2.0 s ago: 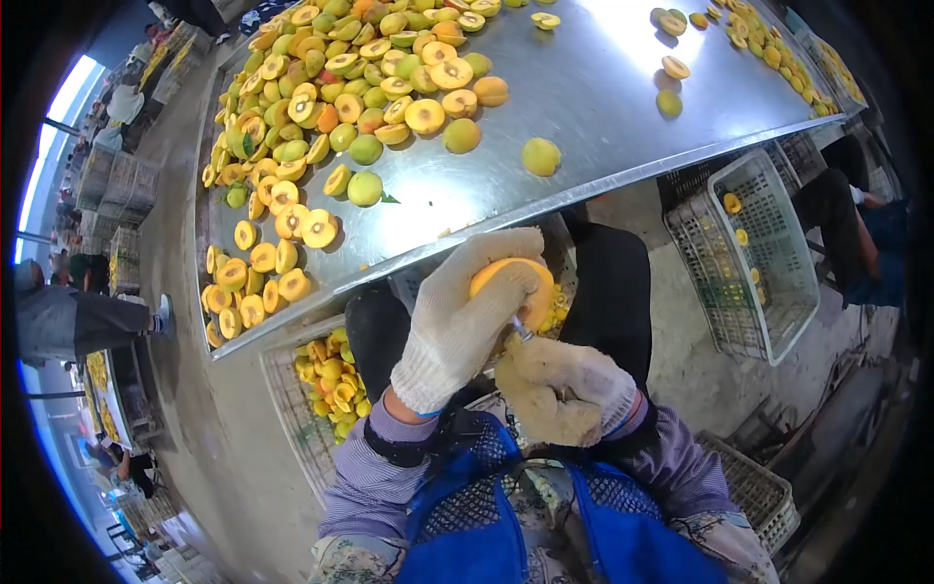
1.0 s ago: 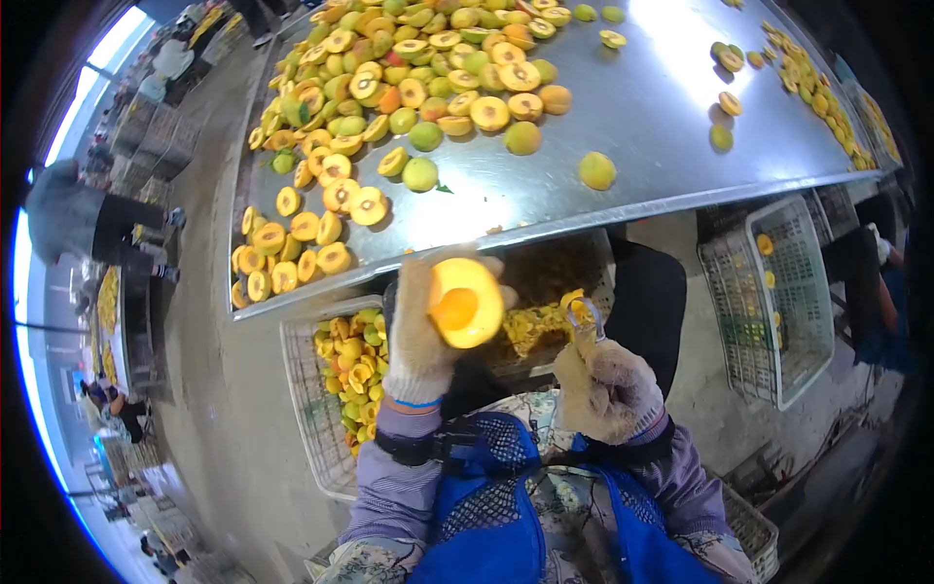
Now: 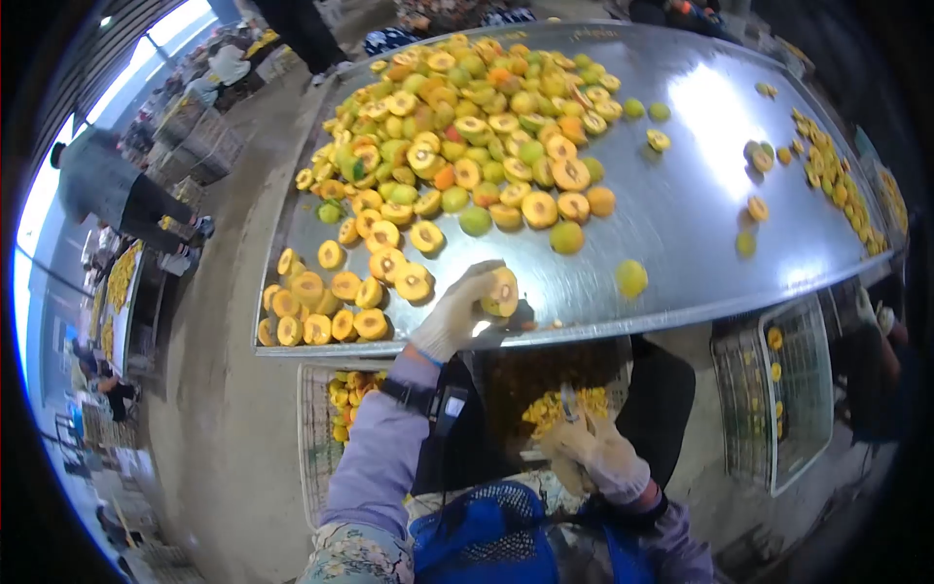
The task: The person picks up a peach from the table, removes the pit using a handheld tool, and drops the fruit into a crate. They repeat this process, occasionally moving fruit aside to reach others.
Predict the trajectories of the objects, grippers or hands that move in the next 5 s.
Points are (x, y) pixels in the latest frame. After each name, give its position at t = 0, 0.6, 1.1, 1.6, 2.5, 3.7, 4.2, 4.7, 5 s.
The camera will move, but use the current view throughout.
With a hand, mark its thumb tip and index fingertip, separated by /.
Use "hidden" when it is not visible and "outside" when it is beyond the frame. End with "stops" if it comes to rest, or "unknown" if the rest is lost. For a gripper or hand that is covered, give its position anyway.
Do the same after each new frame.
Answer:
metal loop pitting tool: (569, 403) (555, 428) (637, 406) (620, 415) (636, 412) (578, 458) (599, 458) (598, 458) (605, 468)
green-skinned peach half: (498, 292) (552, 407) (571, 411) (566, 413) (575, 427) (582, 440) (599, 439) (614, 438) (597, 447)
left hand: (491, 279)/(505, 272) (520, 378)/(557, 365) (564, 413)/(567, 373) (562, 414)/(565, 385) (590, 431)/(576, 396) (557, 445)/(578, 402) (598, 433)/(626, 402) (604, 434)/(622, 401) (622, 442)/(638, 415)
right hand: (559, 438)/(553, 452) (541, 452)/(548, 461) (601, 435)/(597, 441) (574, 434)/(598, 410) (586, 436)/(605, 411) (556, 493)/(552, 497) (576, 486)/(572, 498) (579, 488)/(566, 500) (596, 481)/(576, 488)

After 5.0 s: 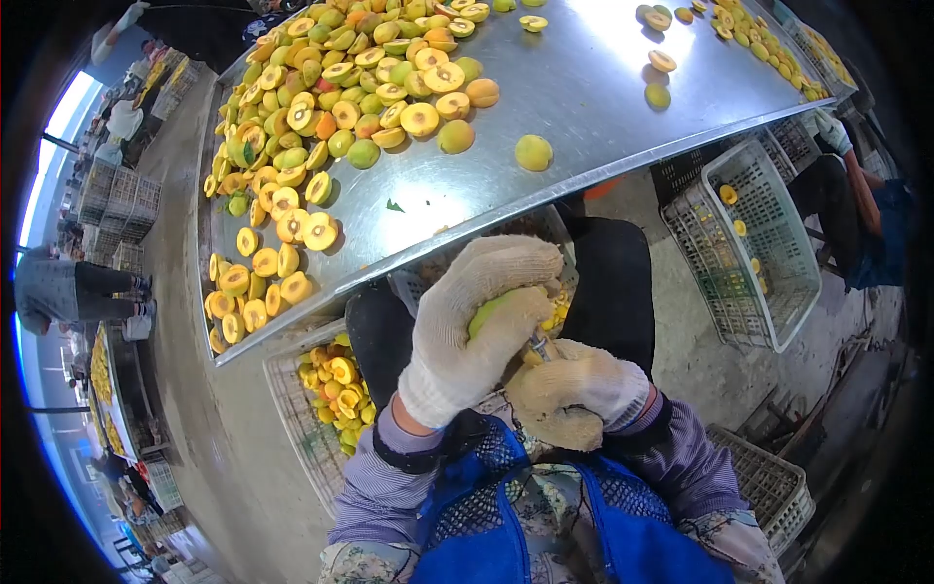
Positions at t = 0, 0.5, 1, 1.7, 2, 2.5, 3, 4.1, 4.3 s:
metal loop pitting tool: (537, 346) (537, 340) (536, 334) (531, 341) (526, 358) (522, 340) (504, 325) hidden hidden
green-skinned peach half: (499, 314) (505, 309) (527, 306) (539, 315) (531, 319) (478, 293) (335, 356) hidden hidden
left hand: (530, 302)/(541, 263) (530, 282)/(537, 252) (533, 283)/(557, 270) (523, 293)/(559, 279) (521, 299)/(555, 279) (419, 247)/(478, 239) (283, 347)/(319, 322) (466, 366)/(468, 343) (479, 360)/(476, 333)
right hand: (529, 363)/(513, 379) (526, 369)/(512, 383) (537, 378)/(512, 391) (543, 376)/(518, 408) (541, 377)/(513, 404) (532, 389)/(504, 395) (506, 376)/(513, 375) (487, 383)/(487, 380) (473, 391)/(479, 379)

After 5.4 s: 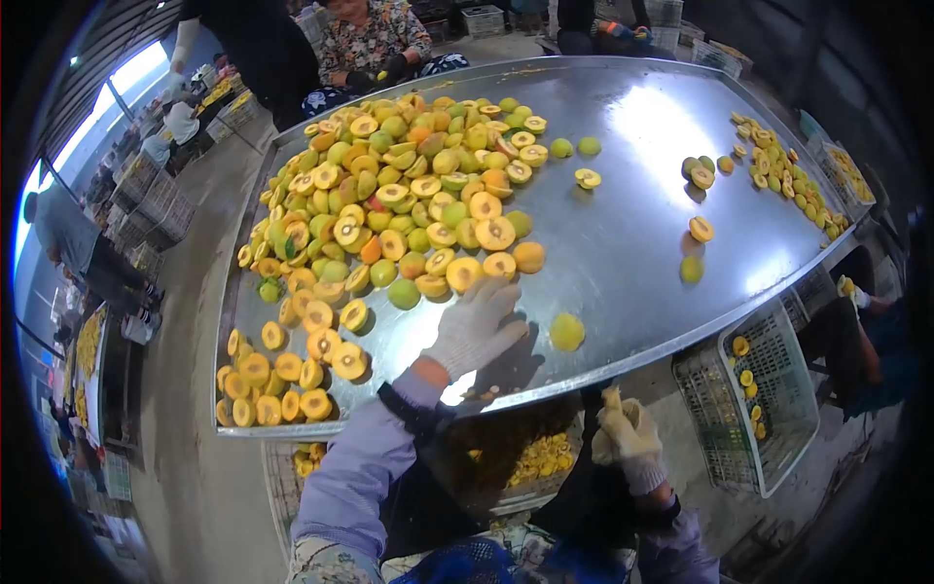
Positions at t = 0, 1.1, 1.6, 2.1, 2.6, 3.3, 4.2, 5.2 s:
metal loop pitting tool: (611, 397) (607, 395) (605, 394) (608, 401) (594, 447) (545, 473) (445, 511) (457, 516)
large orange peach half: hidden hidden hidden (514, 374) (558, 491) (508, 524) (415, 491) (433, 513)
left hand: (523, 329)/(515, 295) (514, 261)/(508, 240) (487, 267)/(489, 251) (534, 393)/(533, 348) (551, 498)/(556, 444) (509, 535)/(501, 487) (363, 480)/(404, 450) (402, 516)/(409, 473)
right hand: (606, 412)/(606, 419) (609, 416)/(608, 417) (608, 407)/(605, 413) (608, 419)/(605, 422) (590, 468)/(575, 464) (547, 491)/(539, 487) (457, 550)/(461, 535) (456, 550)/(466, 544)

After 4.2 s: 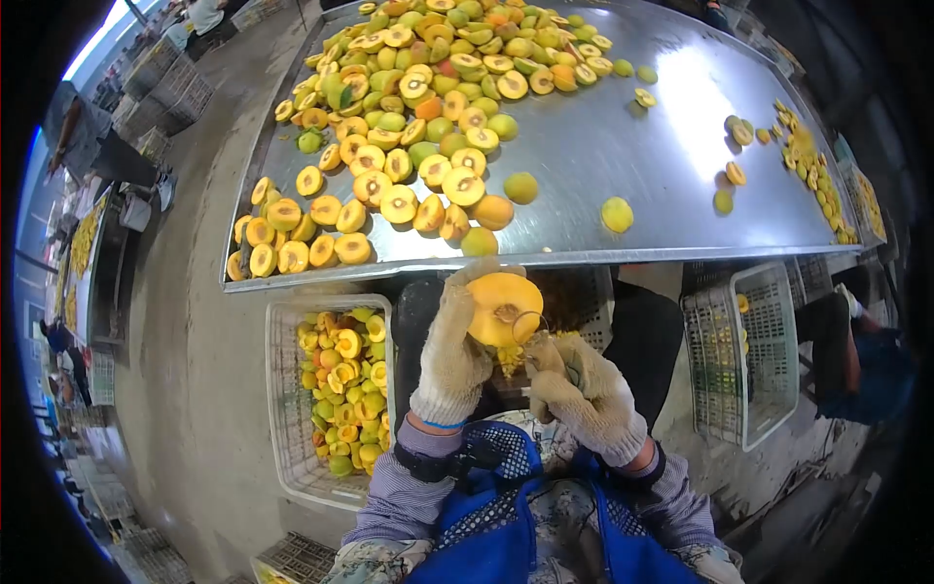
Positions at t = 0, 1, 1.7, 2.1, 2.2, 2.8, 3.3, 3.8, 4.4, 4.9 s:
metal loop pitting tool: (531, 336) (541, 345) (558, 347) (565, 353) (568, 352) (571, 353) (579, 349) (602, 363) (619, 378) (611, 394)
large orange peach half: (504, 308) (535, 324) (557, 325) (567, 324) (568, 323) (586, 324) (589, 323) (598, 324) (654, 346) (622, 335)
left hand: (452, 286)/(492, 264) (508, 320)/(510, 277) (525, 298)/(541, 270) (546, 310)/(553, 283) (552, 307)/(560, 280) (554, 316)/(565, 275) (559, 331)/(562, 274) (608, 319)/(613, 285) (638, 345)/(654, 309) (589, 280)/(628, 285)
right hand: (542, 383)/(541, 370) (540, 385)/(542, 385) (556, 383)/(552, 396) (561, 394)/(551, 411) (568, 393)/(553, 408) (568, 387)/(560, 399) (574, 387)/(560, 393) (604, 380)/(586, 435) (643, 379)/(627, 436) (642, 399)/(625, 455)

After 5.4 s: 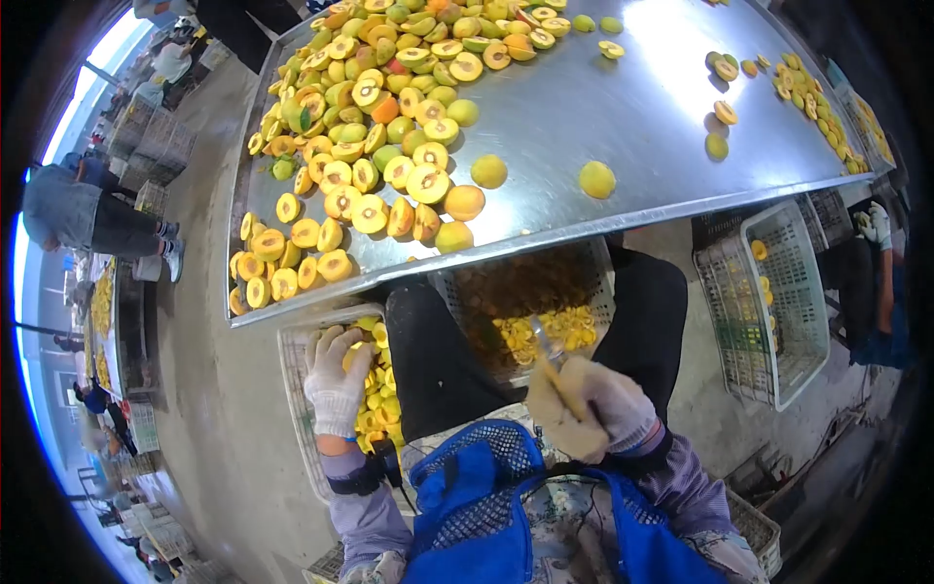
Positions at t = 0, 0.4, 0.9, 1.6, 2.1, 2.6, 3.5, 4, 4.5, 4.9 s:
metal loop pitting tool: (546, 345) (521, 319) (515, 319) (559, 293) (548, 295) (539, 320) (573, 351) (592, 371) (585, 367) (600, 351)
yellow-green peach half: (489, 171) (489, 171) (489, 171) (495, 198) (502, 233) (526, 300) (588, 318) (567, 337) (612, 345) (518, 300)
large yellow peach half: (428, 182) (428, 182) (445, 196) stops
left hand: (363, 342)/(357, 329) (423, 188)/(404, 170) (444, 209)/(417, 193) (510, 182)/(502, 163) (464, 191)/(510, 192) (478, 259)/(533, 251) (581, 286)/(596, 286) (606, 337)/(618, 324) (580, 291)/(628, 317) (480, 256)/(522, 260)
right hand: (584, 384)/(561, 400) (544, 365)/(523, 374) (527, 354)/(510, 368) (562, 329)/(543, 336) (540, 329)/(540, 333) (530, 356)/(541, 351) (564, 372)/(555, 405) (599, 372)/(601, 421) (613, 385)/(610, 430) (622, 373)/(616, 401)

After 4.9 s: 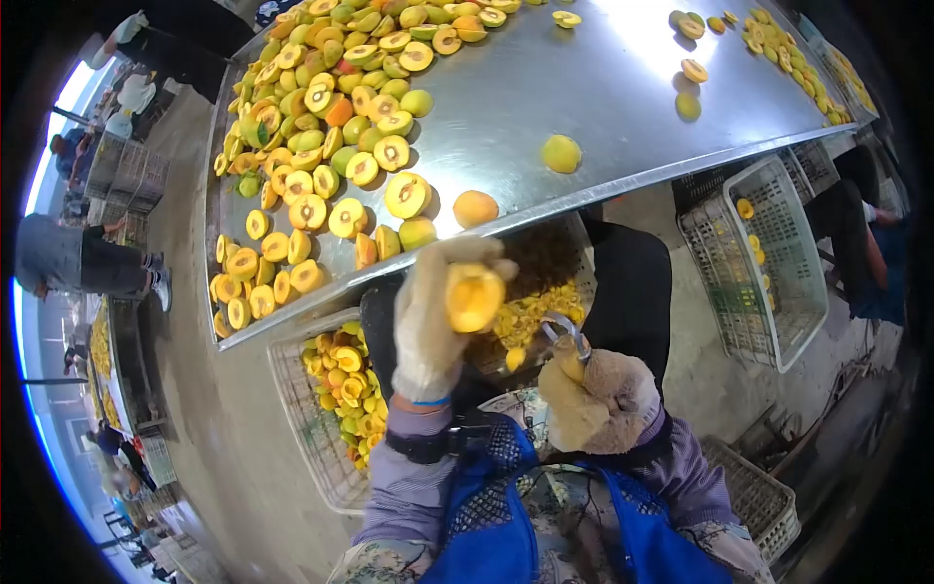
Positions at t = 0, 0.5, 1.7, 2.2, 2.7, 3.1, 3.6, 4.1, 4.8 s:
metal loop pitting tool: (566, 343) (533, 321) (533, 322) (555, 316) hidden hidden hidden hidden hidden
orange-skinned peach half: (476, 209) (482, 208) (531, 281) (557, 296) (556, 267) (544, 315) (539, 315) (548, 328) (540, 317)
left hand: (424, 255)/(475, 253) (472, 216)/(470, 199) (514, 267)/(531, 227) (540, 250)/(563, 231) (556, 280)/(559, 249) (540, 315)/(551, 272) (567, 318)/(568, 273) (573, 330)/(583, 287) (572, 343)/(572, 283)
right hand: (593, 366)/(589, 396) (549, 389)/(542, 391) (533, 342)/(537, 360) (554, 377)/(554, 372) (554, 382)/(556, 378) (547, 435)/(528, 394) (548, 411)/(539, 420) (574, 395)/(568, 424) (582, 393)/(561, 426)

